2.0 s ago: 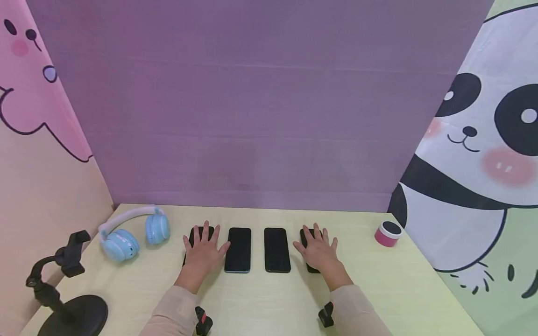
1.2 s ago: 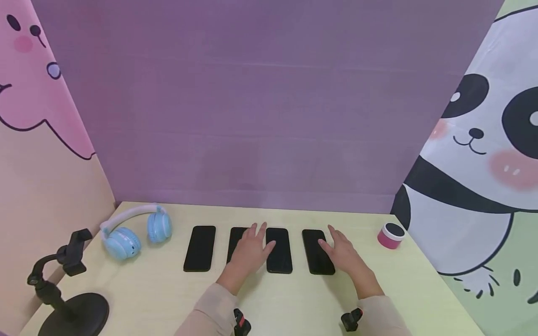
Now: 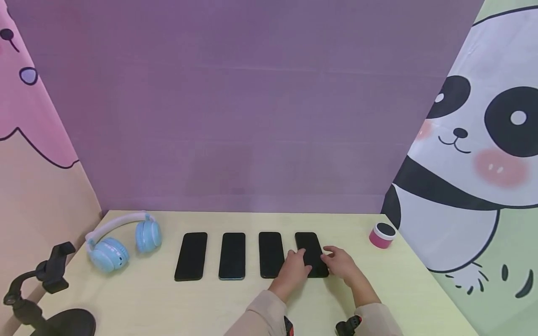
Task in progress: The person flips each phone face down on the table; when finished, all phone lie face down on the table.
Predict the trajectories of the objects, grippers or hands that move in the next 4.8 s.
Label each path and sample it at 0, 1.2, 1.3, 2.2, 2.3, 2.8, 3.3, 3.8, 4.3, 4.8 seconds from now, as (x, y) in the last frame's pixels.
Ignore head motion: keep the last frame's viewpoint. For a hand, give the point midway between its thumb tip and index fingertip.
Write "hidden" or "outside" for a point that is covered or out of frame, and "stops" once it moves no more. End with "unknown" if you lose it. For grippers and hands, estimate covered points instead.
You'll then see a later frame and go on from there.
left hand: (316, 254) (319, 257) (321, 255) (324, 247) (323, 247) (319, 243) (314, 253) stops

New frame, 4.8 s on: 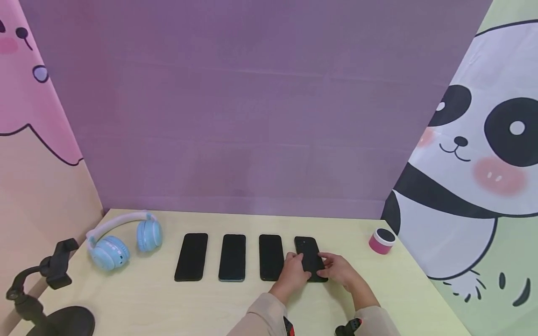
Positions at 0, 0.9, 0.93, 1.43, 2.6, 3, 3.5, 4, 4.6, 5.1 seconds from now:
left hand: (315, 260) (314, 258) (313, 257) (283, 250) (275, 261) (277, 262) (282, 257) (286, 252) (282, 250) (280, 250)
right hand: (326, 260) (327, 258) (327, 257) (304, 250) (291, 258) (291, 256) (292, 250) (290, 248) (285, 250) (285, 254)

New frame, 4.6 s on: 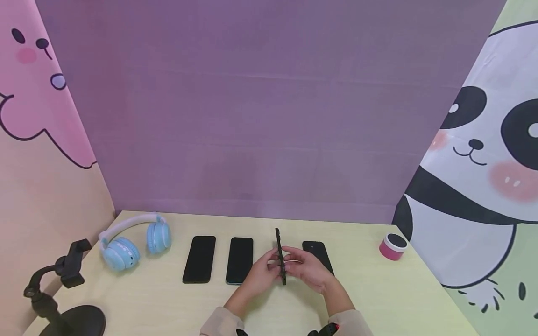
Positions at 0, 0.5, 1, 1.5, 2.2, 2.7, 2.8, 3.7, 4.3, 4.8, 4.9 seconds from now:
left hand: (290, 254) (287, 254) (285, 259) (284, 261) (285, 263) (279, 258) (273, 257) (245, 261) (244, 264) (248, 263) (250, 261)
right hand: (293, 254) (293, 258) (298, 264) (298, 264) (297, 263) (294, 257) (288, 256) (259, 261) (261, 261) (262, 257) (262, 255)

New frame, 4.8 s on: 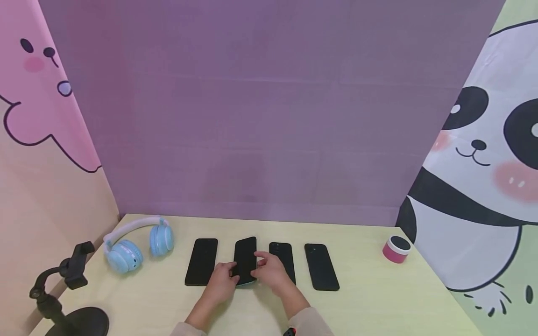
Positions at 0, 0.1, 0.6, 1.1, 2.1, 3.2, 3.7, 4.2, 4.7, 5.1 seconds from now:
left hand: (250, 265) (251, 264) (256, 257) (257, 255) (248, 255) (250, 263) (251, 265) (219, 255) (206, 262) (206, 266)
right hand: (263, 260) (263, 257) (262, 253) (260, 253) (257, 265) (263, 266) (264, 265) (245, 257) (221, 265) (222, 266)

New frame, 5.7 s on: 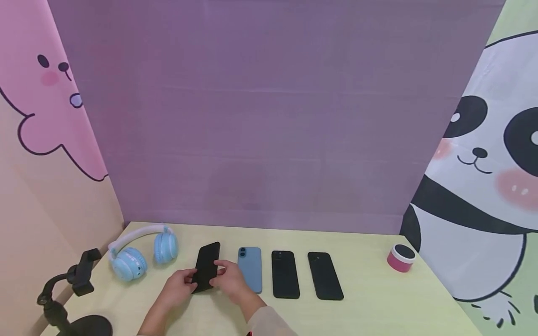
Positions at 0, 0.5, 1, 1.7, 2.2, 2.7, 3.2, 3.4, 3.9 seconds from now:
left hand: (210, 273) (219, 266) (223, 262) (221, 256) (212, 260) (211, 269) stops

